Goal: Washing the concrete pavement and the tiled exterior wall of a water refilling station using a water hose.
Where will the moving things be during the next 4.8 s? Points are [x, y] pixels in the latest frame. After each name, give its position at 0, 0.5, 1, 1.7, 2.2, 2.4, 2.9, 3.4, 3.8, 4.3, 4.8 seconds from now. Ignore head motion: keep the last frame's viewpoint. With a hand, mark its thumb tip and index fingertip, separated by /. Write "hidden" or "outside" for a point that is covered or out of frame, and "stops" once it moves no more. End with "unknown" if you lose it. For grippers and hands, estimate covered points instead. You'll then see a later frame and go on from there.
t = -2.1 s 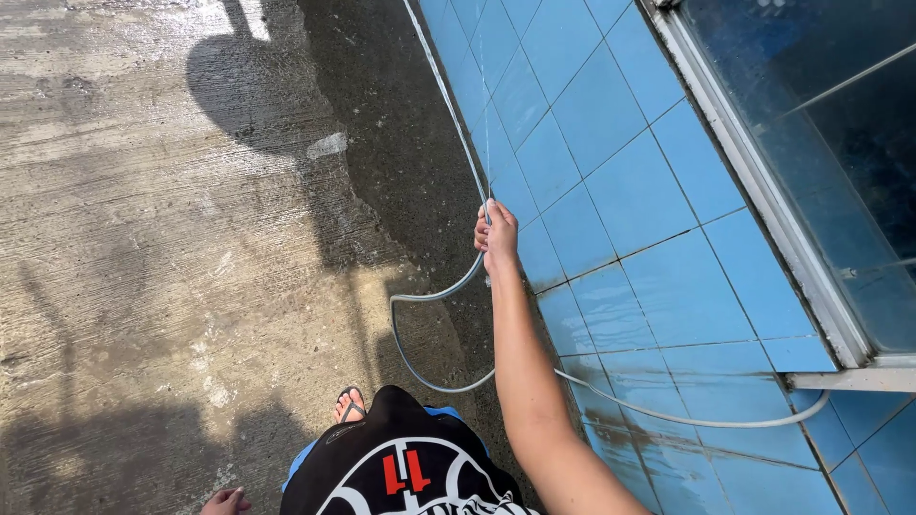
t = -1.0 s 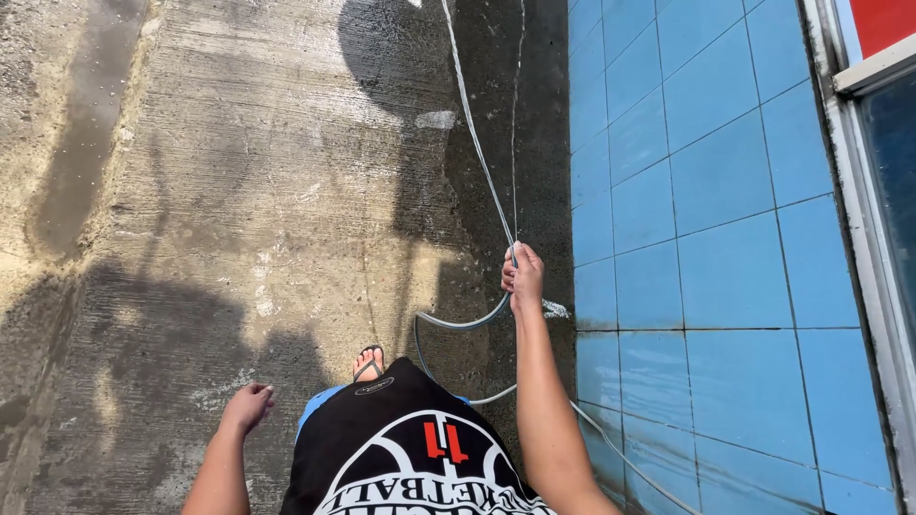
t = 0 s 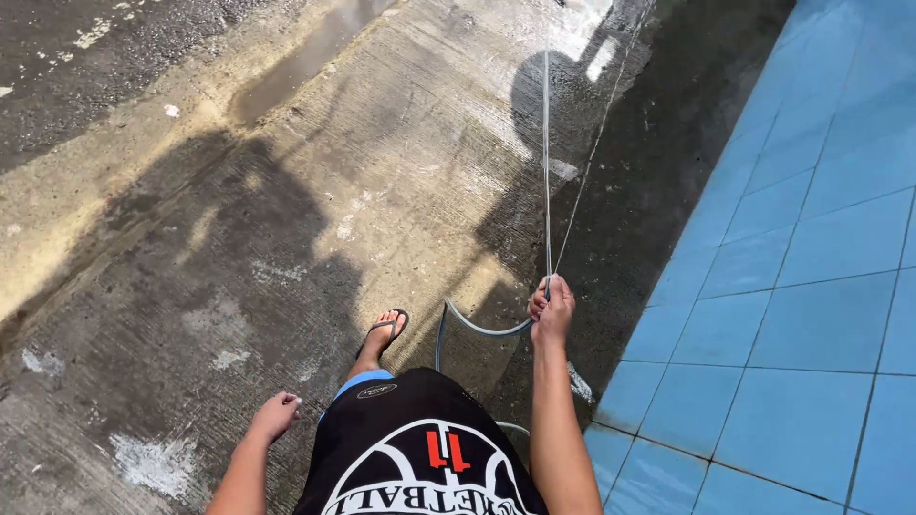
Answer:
grey water hose: [498, 332] [453, 342] [357, 394] [238, 494] outside outside outside outside outside outside outside
left hand: [302, 395]/[302, 404] outside outside outside outside outside outside outside outside outside outside
right hand: [555, 273]/[542, 286] [483, 260]/[475, 277] [348, 309]/[347, 328] [160, 420]/[179, 436] outside outside outside outside outside outside outside

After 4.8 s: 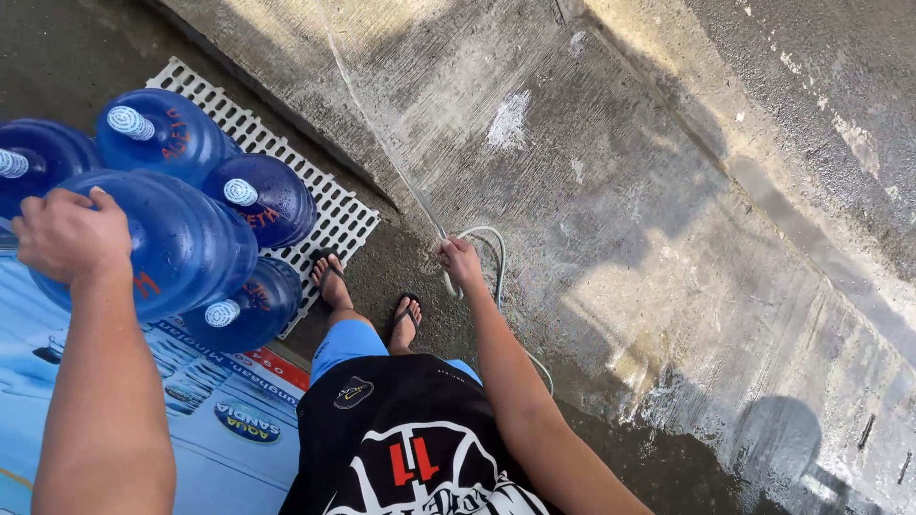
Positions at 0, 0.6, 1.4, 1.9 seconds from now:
grey water hose: [501, 265] [506, 261] [470, 298] [468, 316]
left hand: [88, 185]/[67, 201] [80, 182]/[64, 198] [71, 174]/[61, 193] [57, 162]/[43, 184]
right hand: [445, 240]/[438, 252] [464, 241]/[458, 254] [510, 253]/[498, 258] [494, 260]/[485, 273]

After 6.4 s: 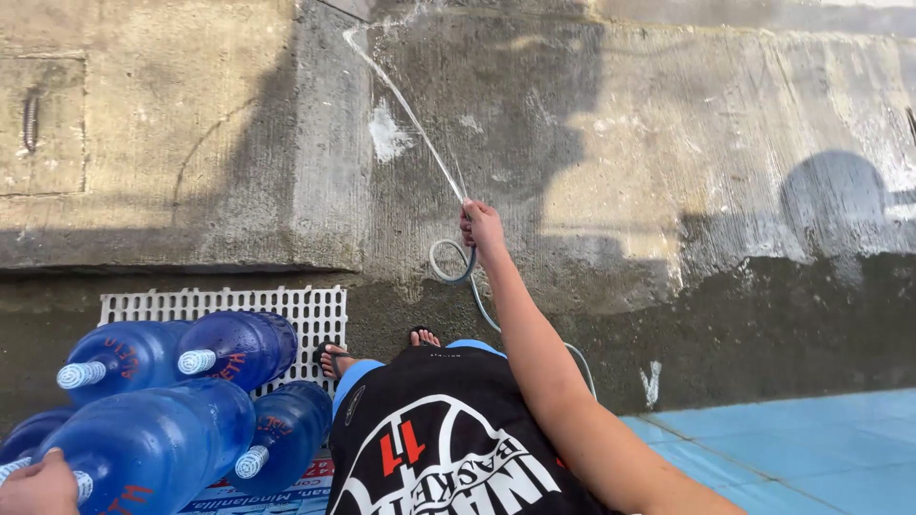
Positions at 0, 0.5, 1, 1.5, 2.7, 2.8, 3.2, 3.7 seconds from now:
grey water hose: [464, 275] [405, 270] [378, 288] [368, 292] [320, 338] [318, 348] [293, 372] [291, 349]
right hand: [464, 201]/[462, 219] [433, 176]/[433, 197] [375, 186]/[381, 209] [359, 197]/[363, 220] [414, 247]/[406, 262] [467, 253]/[457, 269] [527, 286]/[517, 301] [509, 286]/[504, 301]

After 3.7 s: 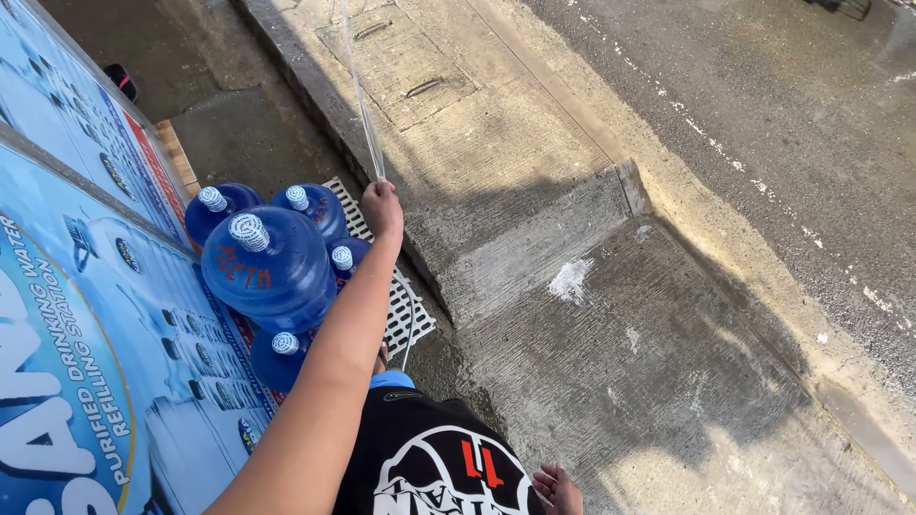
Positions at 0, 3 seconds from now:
grey water hose: [412, 303] [455, 220]
left hand: [378, 179]/[396, 185] [475, 81]/[482, 91]

